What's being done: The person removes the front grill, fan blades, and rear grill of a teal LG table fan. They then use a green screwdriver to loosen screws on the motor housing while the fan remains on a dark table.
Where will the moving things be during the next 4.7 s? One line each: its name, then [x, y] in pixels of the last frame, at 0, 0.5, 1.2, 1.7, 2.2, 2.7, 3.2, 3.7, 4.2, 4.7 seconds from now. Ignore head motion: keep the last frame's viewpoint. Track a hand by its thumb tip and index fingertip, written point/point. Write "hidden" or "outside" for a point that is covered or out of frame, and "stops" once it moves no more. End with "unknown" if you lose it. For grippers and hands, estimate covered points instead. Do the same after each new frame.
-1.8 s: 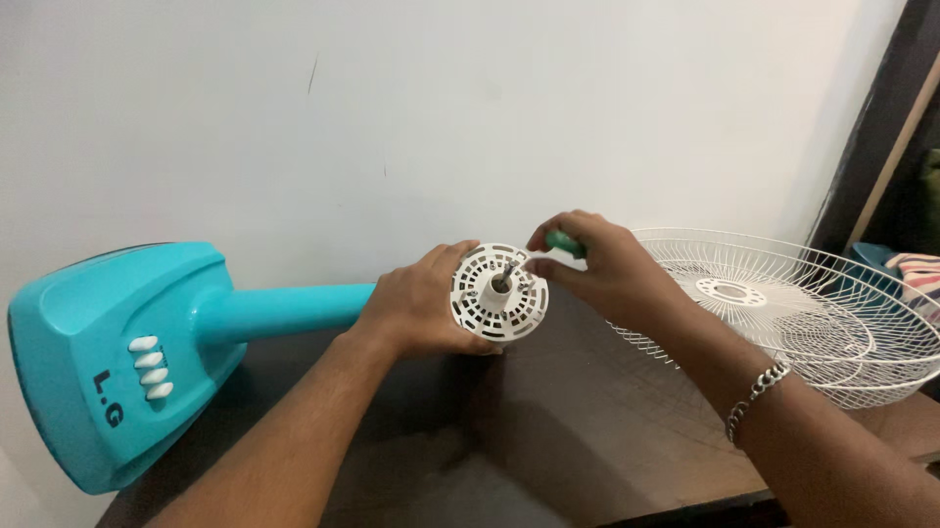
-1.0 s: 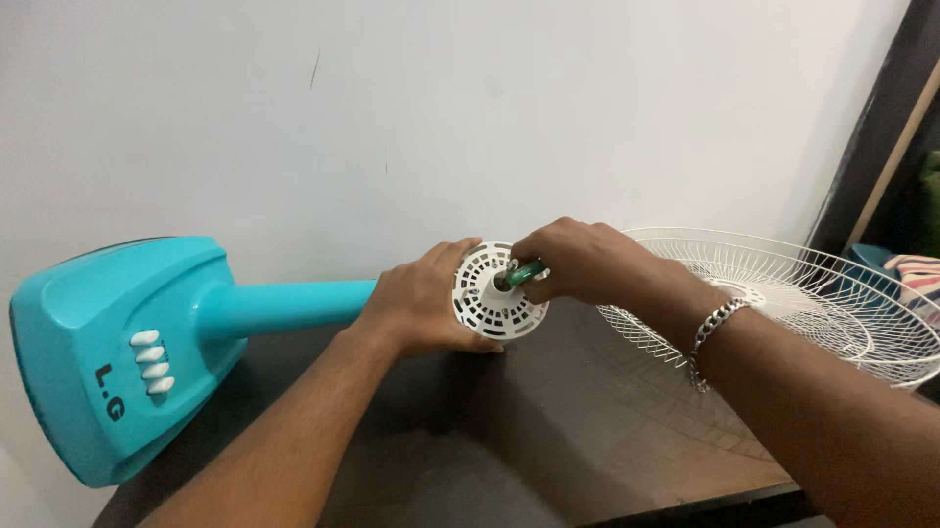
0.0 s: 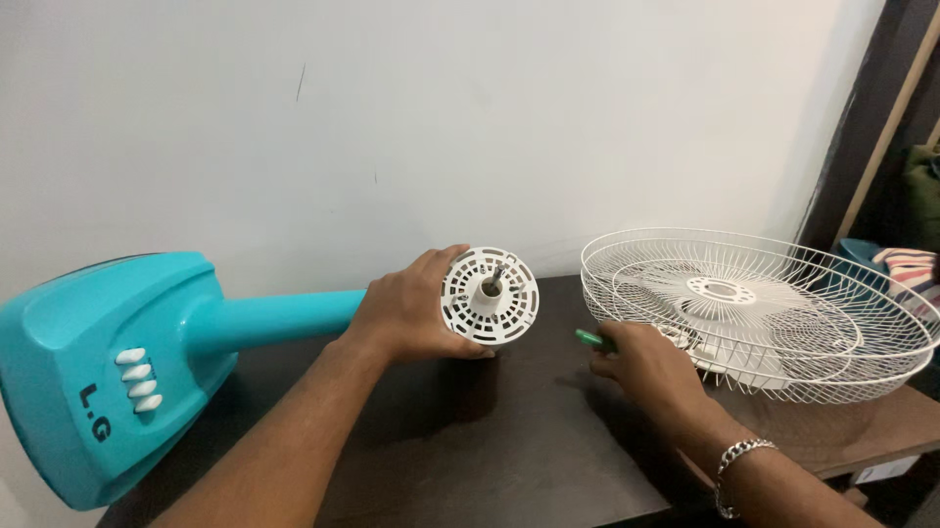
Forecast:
green screwdriver: [596, 340] [591, 346] [635, 224] [554, 295] [532, 282] [498, 282] [518, 283] [517, 279] [525, 283] [530, 287]
right hand: [595, 362]/[600, 353] [589, 362]/[597, 347] [622, 221]/[606, 228] [541, 302]/[555, 289] [512, 291]/[536, 265] [500, 293]/[483, 249] [499, 303]/[490, 263] [507, 294]/[503, 261] [513, 296]/[509, 258] [528, 301]/[521, 263]

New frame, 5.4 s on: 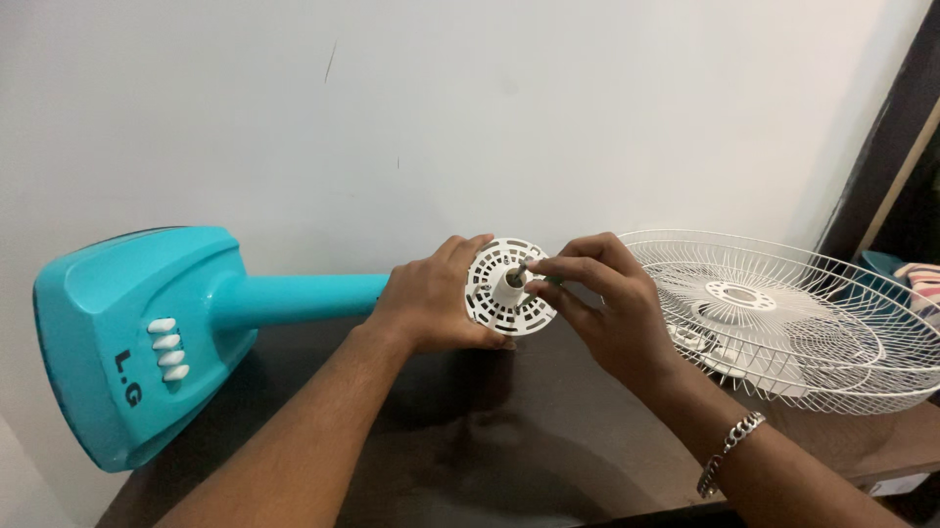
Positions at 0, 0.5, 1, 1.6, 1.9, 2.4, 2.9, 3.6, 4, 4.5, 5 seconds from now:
green screwdriver: [548, 282] [597, 209] [552, 229] [555, 229] [550, 230] [534, 226] [530, 236] [538, 233] [533, 232] [525, 232] [527, 238]
right hand: [534, 294]/[534, 259] [607, 207]/[611, 192] [544, 219]/[571, 215] [546, 220]/[575, 218] [541, 228]/[569, 222] [518, 233]/[524, 203] [519, 239]/[507, 207] [533, 229]/[521, 190] [534, 228]/[523, 198] [525, 227]/[518, 206] [532, 225]/[533, 212]

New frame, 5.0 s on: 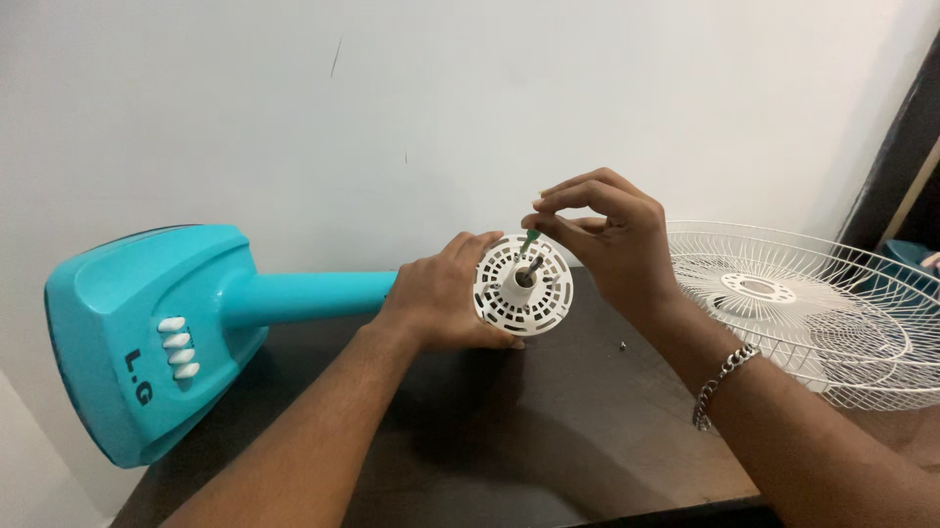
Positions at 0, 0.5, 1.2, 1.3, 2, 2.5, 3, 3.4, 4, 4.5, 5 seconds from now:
right hand: [539, 219]/[540, 205] [539, 217]/[535, 198] [542, 222]/[534, 200] [543, 224]/[533, 196] [543, 237]/[531, 203] [540, 238]/[524, 203] [542, 245]/[527, 214] [548, 237]/[536, 206] stops

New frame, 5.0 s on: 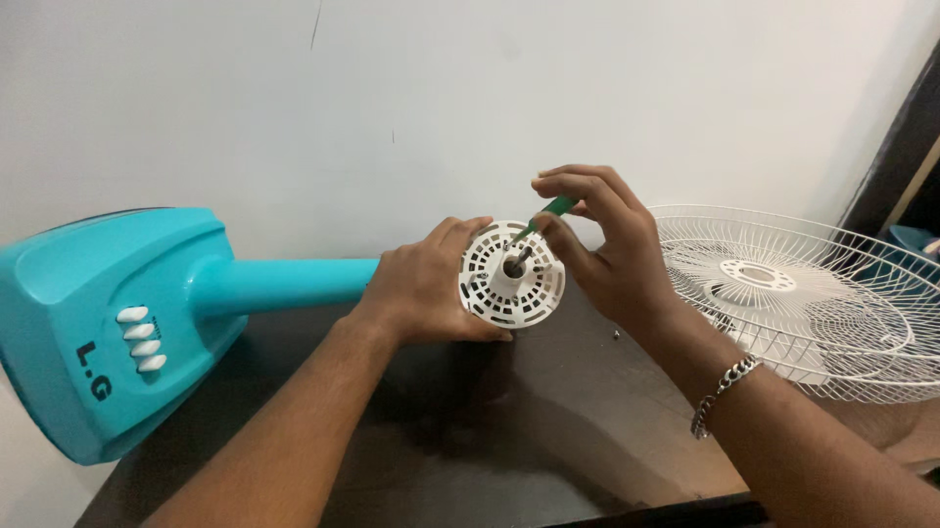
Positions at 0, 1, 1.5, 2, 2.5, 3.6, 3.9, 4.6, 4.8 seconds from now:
green screwdriver: [543, 217] [586, 186] [536, 213] [529, 215] [526, 216] [639, 325] [640, 327] [652, 286] [654, 258]
small metal screw: [510, 243] [510, 243] [512, 242] [513, 243] [512, 243] hidden hidden [624, 340] [624, 340]
left hand: [504, 344]/[485, 219] [505, 346]/[483, 221] [508, 346]/[490, 222] [508, 352]/[490, 226] [512, 350]/[491, 226] [507, 349]/[487, 224] [507, 348]/[485, 225] [491, 339]/[470, 232] [495, 338]/[464, 241]
right hand: [546, 217]/[540, 186] [576, 166]/[549, 156] [501, 252]/[521, 254] [509, 254]/[524, 248] [507, 255]/[523, 249] [619, 344]/[630, 339] [621, 341]/[631, 339] [641, 266]/[612, 271] [639, 234]/[614, 224]

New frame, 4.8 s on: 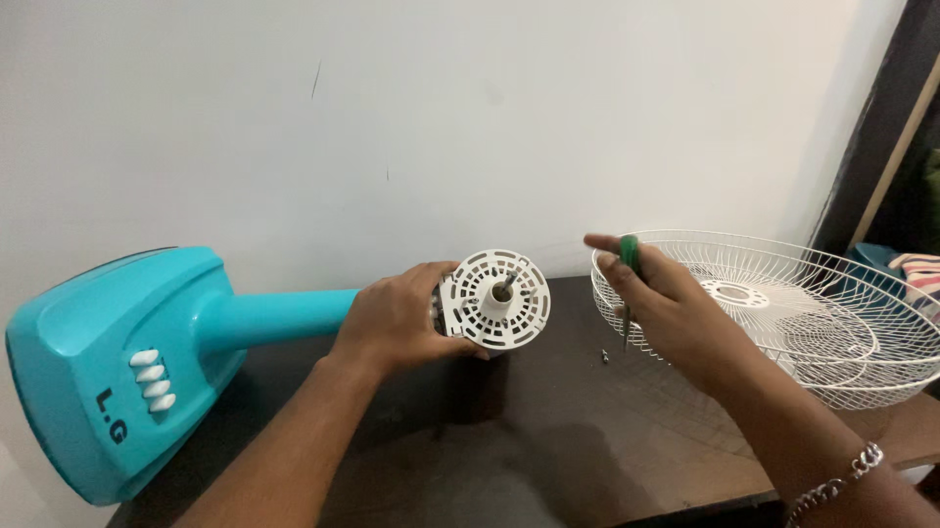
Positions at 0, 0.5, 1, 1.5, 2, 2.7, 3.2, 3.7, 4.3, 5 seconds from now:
green screwdriver: [629, 283] [576, 210] [517, 262] [515, 265] [517, 266] [518, 271] [502, 273] [527, 258] [516, 268] [505, 280]
right hand: [613, 262]/[591, 252] [584, 207]/[589, 192] [512, 266]/[511, 260] [512, 274]/[513, 260] [513, 278]/[514, 262] [514, 283]/[514, 268] [496, 289]/[489, 251] [523, 264]/[526, 249] [512, 275]/[510, 260] [494, 295]/[489, 262]

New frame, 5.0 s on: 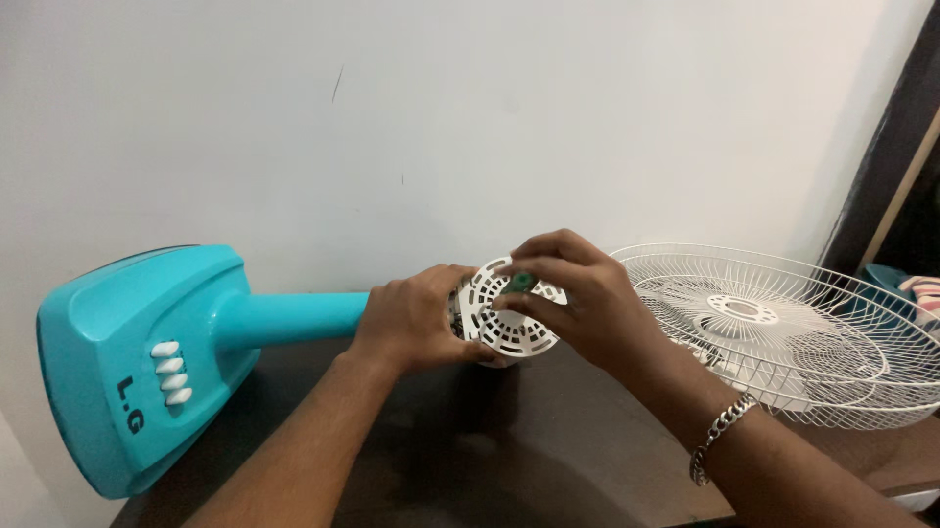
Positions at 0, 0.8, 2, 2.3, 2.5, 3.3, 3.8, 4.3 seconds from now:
green screwdriver: [519, 285] [510, 277] [517, 274] [515, 276] [518, 275] [512, 268] [522, 263] [523, 260]
right hand: [507, 299]/[503, 267] [505, 283]/[494, 255] [511, 284]/[495, 249] [519, 284]/[500, 242] [515, 280]/[504, 237] [511, 273]/[496, 233] [520, 259]/[512, 224] [526, 254]/[516, 223]

